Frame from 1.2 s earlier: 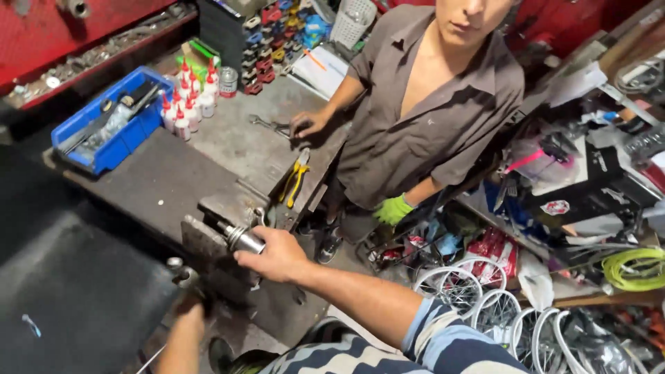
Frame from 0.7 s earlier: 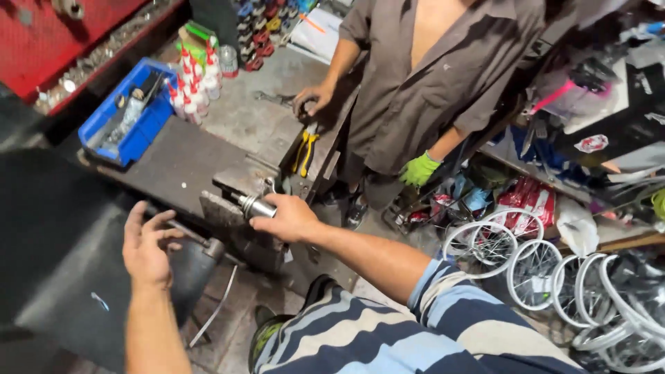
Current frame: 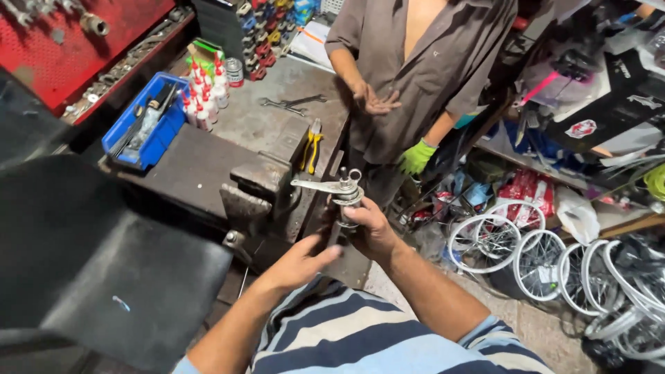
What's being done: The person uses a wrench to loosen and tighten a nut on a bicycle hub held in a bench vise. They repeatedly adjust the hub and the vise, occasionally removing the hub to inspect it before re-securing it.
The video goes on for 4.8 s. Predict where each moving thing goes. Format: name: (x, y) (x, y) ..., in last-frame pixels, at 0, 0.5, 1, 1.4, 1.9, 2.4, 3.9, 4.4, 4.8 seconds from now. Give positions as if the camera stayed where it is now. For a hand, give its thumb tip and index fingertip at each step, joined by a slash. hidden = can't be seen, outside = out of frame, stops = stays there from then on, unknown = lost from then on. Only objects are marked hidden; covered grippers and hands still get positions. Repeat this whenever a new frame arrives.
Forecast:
silver bicycle hub with brake arm: (347, 203) (414, 230) (354, 252) (240, 244) (220, 188) (220, 163) (218, 173) (219, 169) (215, 161)
silver ring wrench: (339, 221) (296, 259) (300, 280) (182, 282) (160, 231) (186, 186) (195, 183) (200, 183) (211, 187)
left hand: (343, 246)/(340, 246) (295, 285)/(292, 273) (281, 290)/(278, 316) (160, 285)/(154, 307) (135, 246)/(136, 249) (171, 193)/(153, 206) (177, 195)/(182, 196) (190, 195)/(185, 199) (211, 185)/(204, 193)
right hand: (343, 210)/(331, 198) (410, 239)/(399, 233) (352, 280)/(342, 260) (236, 267)/(223, 240) (222, 210)/(208, 182) (221, 159)/(203, 156) (218, 173)/(209, 180) (228, 180)/(206, 176) (209, 186)/(189, 174)

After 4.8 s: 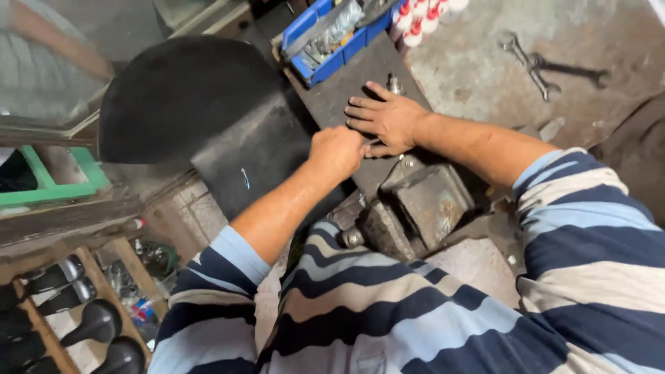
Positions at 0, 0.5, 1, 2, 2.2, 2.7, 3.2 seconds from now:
silver bicycle hub with brake arm: (388, 121) (453, 91) (428, 103) (382, 127) (384, 122) (405, 119) (399, 120)
left hand: (366, 147)/(355, 148) (473, 87)/(460, 59) (452, 117)/(431, 91) (365, 151)/(347, 135) (359, 153)/(350, 142) (344, 155)/(336, 156) (368, 142)/(373, 148)
right hand: (363, 150)/(351, 118) (372, 144)/(363, 123) (385, 145)/(366, 126) (367, 153)/(361, 132) (370, 155)/(364, 133) (408, 144)/(380, 118) (401, 146)/(377, 113)

